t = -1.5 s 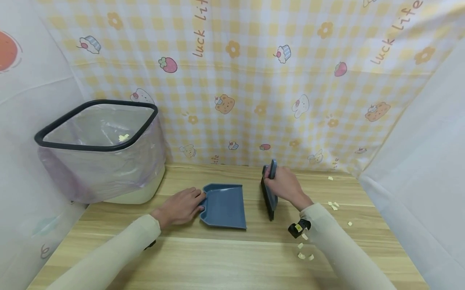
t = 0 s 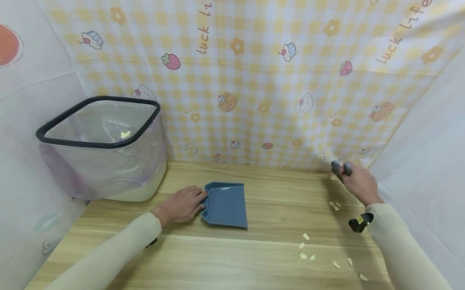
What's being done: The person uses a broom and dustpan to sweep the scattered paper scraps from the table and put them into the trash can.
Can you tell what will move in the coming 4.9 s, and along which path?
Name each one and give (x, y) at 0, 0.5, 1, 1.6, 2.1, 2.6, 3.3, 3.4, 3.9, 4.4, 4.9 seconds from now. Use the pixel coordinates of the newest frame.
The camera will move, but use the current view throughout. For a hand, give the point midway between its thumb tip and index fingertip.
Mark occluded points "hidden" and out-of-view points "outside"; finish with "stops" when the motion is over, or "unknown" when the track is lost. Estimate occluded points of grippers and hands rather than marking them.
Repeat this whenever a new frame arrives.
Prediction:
blue hand brush: (340, 172) (339, 177) (335, 193) (337, 213) (320, 222) (348, 234) (352, 257) (343, 254) (309, 225) (288, 199) (306, 196)
pale yellow paper scraps: (335, 205) (335, 205) (335, 205) (328, 217) (305, 224) (305, 222) (305, 222) (305, 222) (301, 223) (282, 206) (281, 205)
right hand: (342, 173) (340, 181) (337, 198) (333, 212) (318, 219) (340, 217) (342, 234) (335, 230) (303, 204) (287, 184) (302, 181)

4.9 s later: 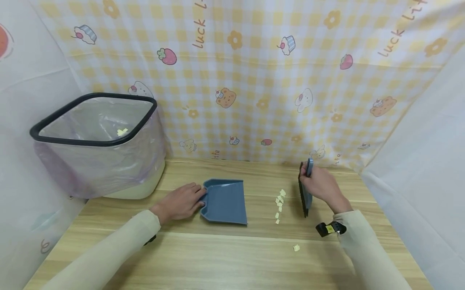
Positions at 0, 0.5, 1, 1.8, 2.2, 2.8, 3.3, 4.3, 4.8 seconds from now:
blue hand brush: (306, 193) (295, 188) (278, 187) (260, 188) (252, 190) (242, 192) (231, 189) (230, 189) (251, 190)
pale yellow paper scraps: (280, 202) (280, 202) (277, 202) (260, 202) (250, 201) (241, 203) (230, 204) (219, 206) (219, 206)
right hand: (302, 178) (287, 177) (269, 176) (251, 177) (244, 178) (234, 177) (223, 177) (223, 176) (245, 175)

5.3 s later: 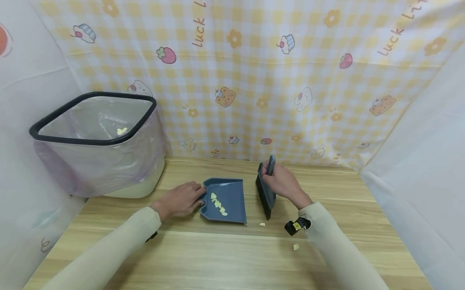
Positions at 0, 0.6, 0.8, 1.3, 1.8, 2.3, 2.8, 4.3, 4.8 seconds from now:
blue dustpan: (224, 201) (225, 196) (225, 192) (228, 176) (225, 152) (207, 127) (168, 114) (85, 90) (90, 92)
pale yellow paper scraps: (219, 205) (220, 200) (220, 196) (222, 181) (220, 157) (202, 133) (163, 121) (103, 116) (121, 132)
left hand: (201, 199) (202, 194) (201, 190) (203, 175) (198, 150) (177, 124) (133, 114) (35, 89) unknown

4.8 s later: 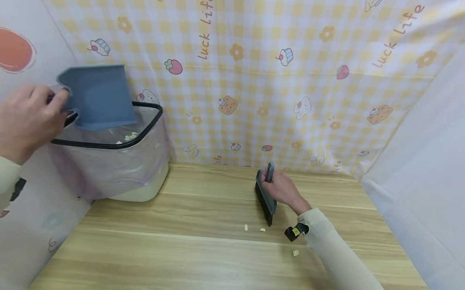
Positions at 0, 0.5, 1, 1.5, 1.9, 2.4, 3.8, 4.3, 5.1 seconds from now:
blue dustpan: (104, 100) (108, 101) (141, 118) (178, 138) (192, 153) (210, 178) (224, 214) stops
blue hand brush: (267, 198) (266, 198) (266, 198) (266, 198) (266, 198) (249, 206) (303, 213) (319, 236) (286, 211)
right hand: (262, 182) (261, 182) (261, 182) (261, 183) (262, 182) (250, 195) (304, 201) (310, 220) (285, 194)

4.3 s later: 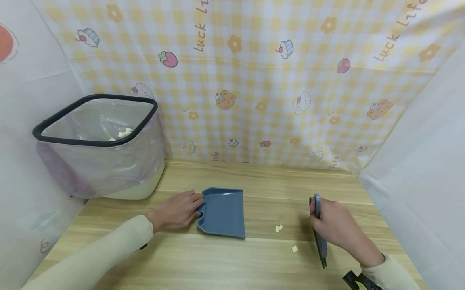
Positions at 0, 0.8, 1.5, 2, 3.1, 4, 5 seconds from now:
blue dustpan: (222, 213) (222, 212) (222, 213) (222, 213) (221, 213) (222, 213) (227, 188)
blue hand brush: (319, 234) (285, 209) (285, 220) (268, 216) (226, 202) (265, 206) (267, 209)
left hand: (199, 209) (198, 209) (198, 209) (197, 209) (197, 209) (198, 208) (200, 186)
right hand: (310, 217) (285, 192) (276, 201) (259, 197) (221, 188) (262, 191) (264, 193)

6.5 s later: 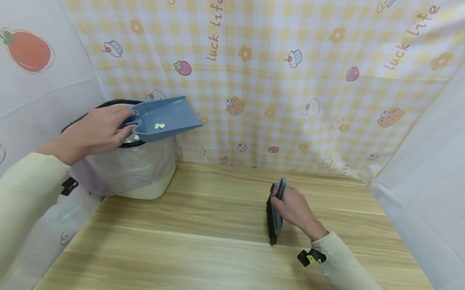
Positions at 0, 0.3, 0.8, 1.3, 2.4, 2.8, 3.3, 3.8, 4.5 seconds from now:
blue dustpan: (165, 118) (142, 115) (114, 109) (108, 106) (113, 100) (140, 114) (168, 124) (190, 135) (217, 167)
left hand: (130, 123) (104, 121) (72, 118) (67, 108) (69, 110) (101, 121) (132, 127) (157, 136) (187, 165)

